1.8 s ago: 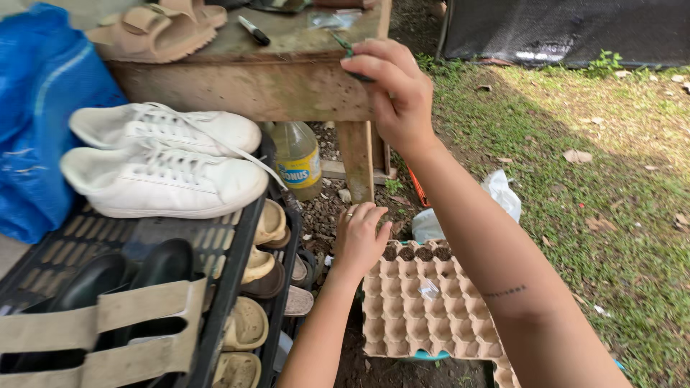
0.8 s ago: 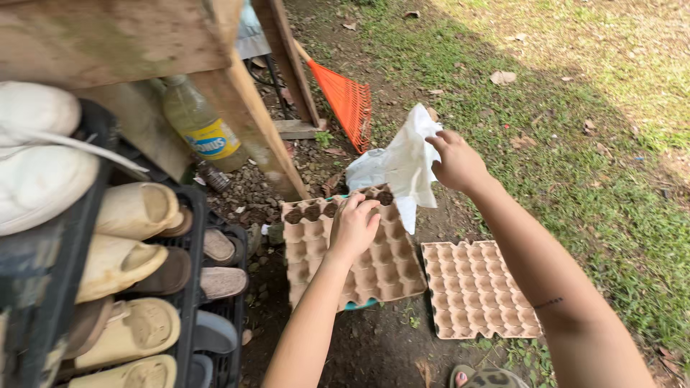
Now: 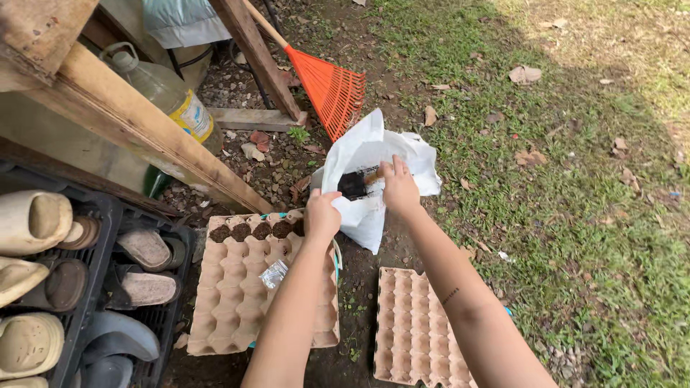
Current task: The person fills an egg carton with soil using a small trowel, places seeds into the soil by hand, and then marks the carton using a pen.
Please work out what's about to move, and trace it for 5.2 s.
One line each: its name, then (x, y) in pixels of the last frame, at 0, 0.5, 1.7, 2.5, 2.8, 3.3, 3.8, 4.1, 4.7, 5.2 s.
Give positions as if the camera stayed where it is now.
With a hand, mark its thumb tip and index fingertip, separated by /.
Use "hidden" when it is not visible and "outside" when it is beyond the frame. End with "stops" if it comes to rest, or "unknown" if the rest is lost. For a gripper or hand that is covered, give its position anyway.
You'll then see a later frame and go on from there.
wooden-handled garden trowel: (367, 180) (367, 194) (407, 215) (382, 254) (374, 254) (369, 253) (366, 247) (362, 245) (345, 247) (336, 248)
left hand: (329, 208)/(337, 195) (334, 221)/(338, 183) (340, 210)/(340, 175) (318, 246)/(325, 223) (333, 253)/(333, 225) (334, 254)/(332, 242) (331, 244)/(332, 241) (336, 242)/(336, 237) (326, 244)/(332, 231) (316, 242)/(322, 229)
right hand: (391, 187)/(386, 162) (377, 195)/(372, 197) (439, 234)/(439, 220) (434, 258)/(428, 242) (425, 254)/(421, 239) (417, 249)/(413, 237) (415, 239)/(411, 228) (405, 234)/(405, 222) (376, 238)/(384, 226) (374, 239)/(377, 228)

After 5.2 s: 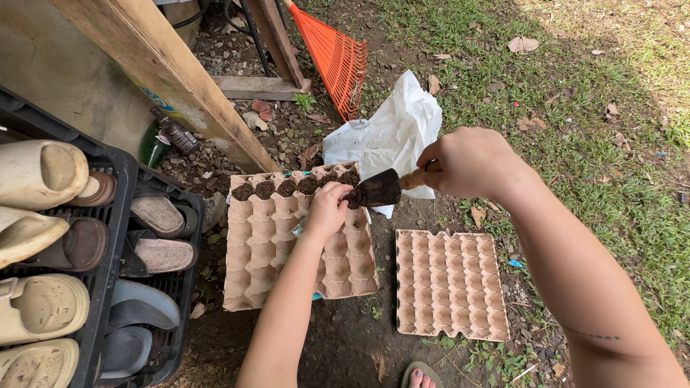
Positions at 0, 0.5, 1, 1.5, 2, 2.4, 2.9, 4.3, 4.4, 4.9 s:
wooden-handled garden trowel: (402, 182) (407, 181) (446, 177) (498, 156) (430, 158) (412, 152) (386, 167) (419, 205) (411, 210) (404, 207)
white plastic soil bag: (388, 133) (388, 133) (388, 133) (388, 133) (405, 125) (398, 133) (403, 129) (381, 134) stops
left hand: (345, 202)/(350, 188) (347, 192)/(354, 179) (352, 198)/(350, 194) (443, 196)/(444, 172) (426, 158)/(420, 136) (362, 153)/(360, 131) (365, 162)/(363, 130) (326, 184)/(341, 162) (327, 194)/(343, 170) (343, 211)/(347, 188)
right hand: (426, 180)/(426, 171) (415, 184)/(428, 175) (504, 172)/(496, 166) (537, 164)/(535, 157) (444, 160)/(445, 156) (419, 154)/(429, 151) (399, 170)/(402, 168) (471, 211)/(465, 200) (459, 218)/(453, 206) (448, 207)/(443, 199)

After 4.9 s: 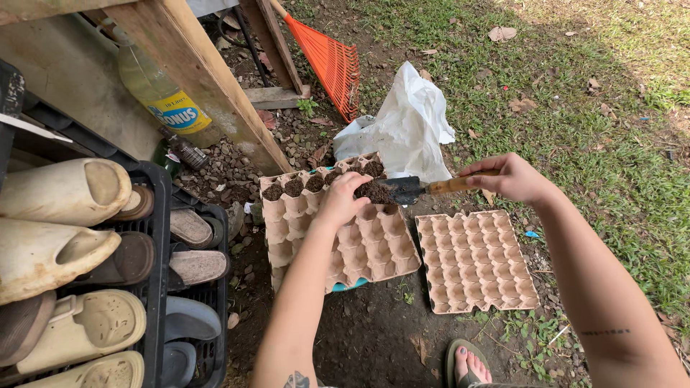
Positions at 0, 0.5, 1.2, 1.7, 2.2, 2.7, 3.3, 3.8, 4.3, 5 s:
wooden-handled garden trowel: (427, 189) (430, 169) (429, 157) (435, 153) (430, 152) (406, 154) (409, 151) (407, 151) (371, 159) (356, 156)
left hand: (368, 201)/(369, 178) (371, 197)/(367, 180) (372, 192)/(367, 180) (360, 189)/(359, 178) (365, 196)/(366, 167) (356, 197)/(355, 185) (343, 196)/(341, 187) (333, 190)/(340, 175) (349, 202)/(346, 189) (327, 219)/(323, 196)
right hand: (471, 183)/(464, 176) (467, 147)/(469, 140) (444, 138)/(447, 136) (449, 134)/(452, 130) (445, 133)/(447, 130) (413, 138)/(418, 134) (419, 134)/(424, 130) (420, 132)/(423, 128) (372, 142)/(381, 138) (349, 155)/(360, 140)

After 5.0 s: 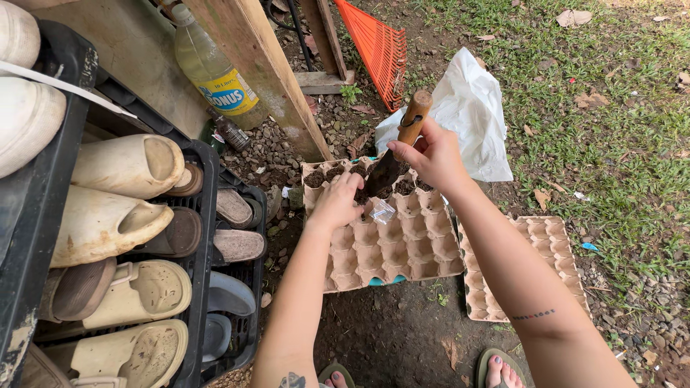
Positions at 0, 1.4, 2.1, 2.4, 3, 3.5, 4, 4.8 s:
wooden-handled garden trowel: (399, 149) (516, 137) (447, 153) (451, 154) (527, 135) (428, 159) (400, 167) (409, 160)
white plastic soil bag: (458, 113) (482, 104) (492, 88) (484, 92) (465, 111) (461, 118) stops
left hand: (361, 210)/(359, 187) (457, 157)/(453, 157) (428, 172)/(422, 139) (426, 170)/(419, 134) (402, 156)/(407, 137) (331, 191)/(333, 171) (351, 206)/(350, 183) (333, 194)/(335, 187)
right hand: (392, 146)/(405, 132) (528, 132)/(534, 128) (449, 149)/(451, 151) (474, 154)/(474, 156) (578, 119)/(569, 122) (461, 136)/(455, 136) (421, 140)/(418, 144) (430, 129)/(429, 134)

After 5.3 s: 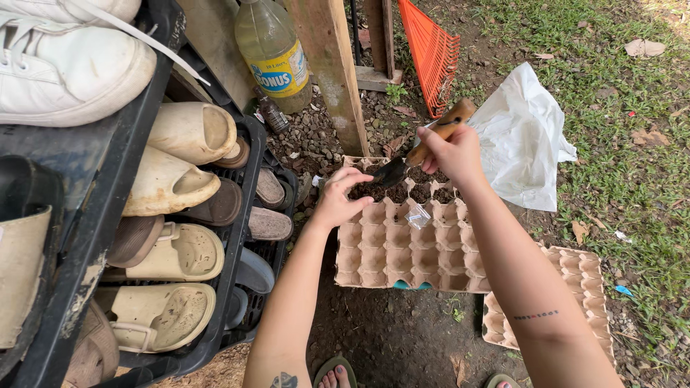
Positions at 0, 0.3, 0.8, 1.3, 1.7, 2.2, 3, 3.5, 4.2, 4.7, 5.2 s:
wooden-handled garden trowel: (411, 158) (387, 150) (428, 148) (656, 137) (576, 160) (477, 157) (540, 162) (524, 152) (405, 171) (418, 167) (420, 168)
white plastic soil bag: (515, 135) (515, 135) (515, 135) (515, 135) (509, 131) (536, 116) (522, 128) (505, 137) stops
left hand: (367, 198)/(369, 179) (359, 194)/(358, 183) (347, 181)/(350, 172) (539, 201)/(541, 182) (488, 178)/(485, 177) (462, 190)/(467, 154) (462, 182)/(455, 146) (372, 158)/(372, 143) (351, 204)/(354, 189) (344, 193)/(349, 184) (355, 198)/(360, 193)
right hand: (422, 129)/(423, 140) (379, 117)/(394, 128) (445, 106)/(450, 123) outside (589, 157)/(594, 154) (475, 154)/(483, 159) (582, 163)/(573, 160) (581, 132)/(569, 136) (419, 144)/(421, 158) (430, 140)/(432, 148) (422, 156)/(428, 157)

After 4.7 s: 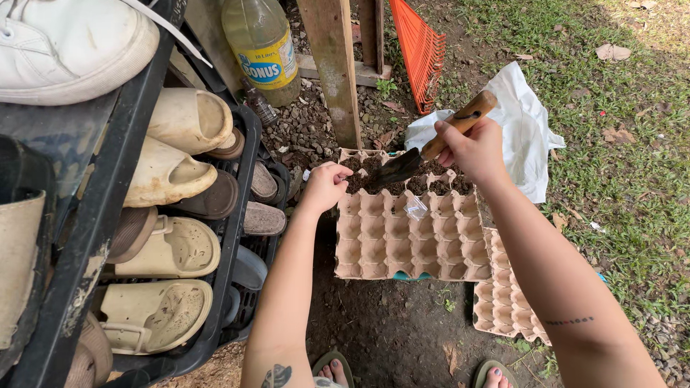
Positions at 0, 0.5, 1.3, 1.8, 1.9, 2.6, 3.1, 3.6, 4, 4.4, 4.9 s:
wooden-handled garden trowel: (426, 152) (432, 152) (575, 127) (552, 146) (528, 156) hidden hidden hidden hidden hidden hidden
small clear seed packet: (415, 207) (415, 207) (415, 207) (415, 207) (415, 207) (417, 203) (426, 193) (465, 173) (483, 183) (488, 180) (476, 164)
left hand: (345, 180)/(350, 171) (357, 186)/(362, 181) (395, 194)/(393, 184) (413, 175)/(416, 157) (415, 176)/(417, 160) (407, 198)/(403, 191) (415, 194)/(413, 192) (448, 176)/(449, 177) (468, 183)/(469, 179) (468, 176)/(469, 176) (465, 163)/(464, 165)
right hand: (439, 124)/(440, 133) (434, 139)/(440, 141) (632, 119)/(641, 117) (571, 145)/(576, 142) (542, 155)/(542, 151) (530, 159)/(549, 140) (457, 174)/(458, 152) (480, 168)/(475, 168) (483, 180)/(481, 178) (486, 177)/(481, 173) (481, 168)/(478, 161)

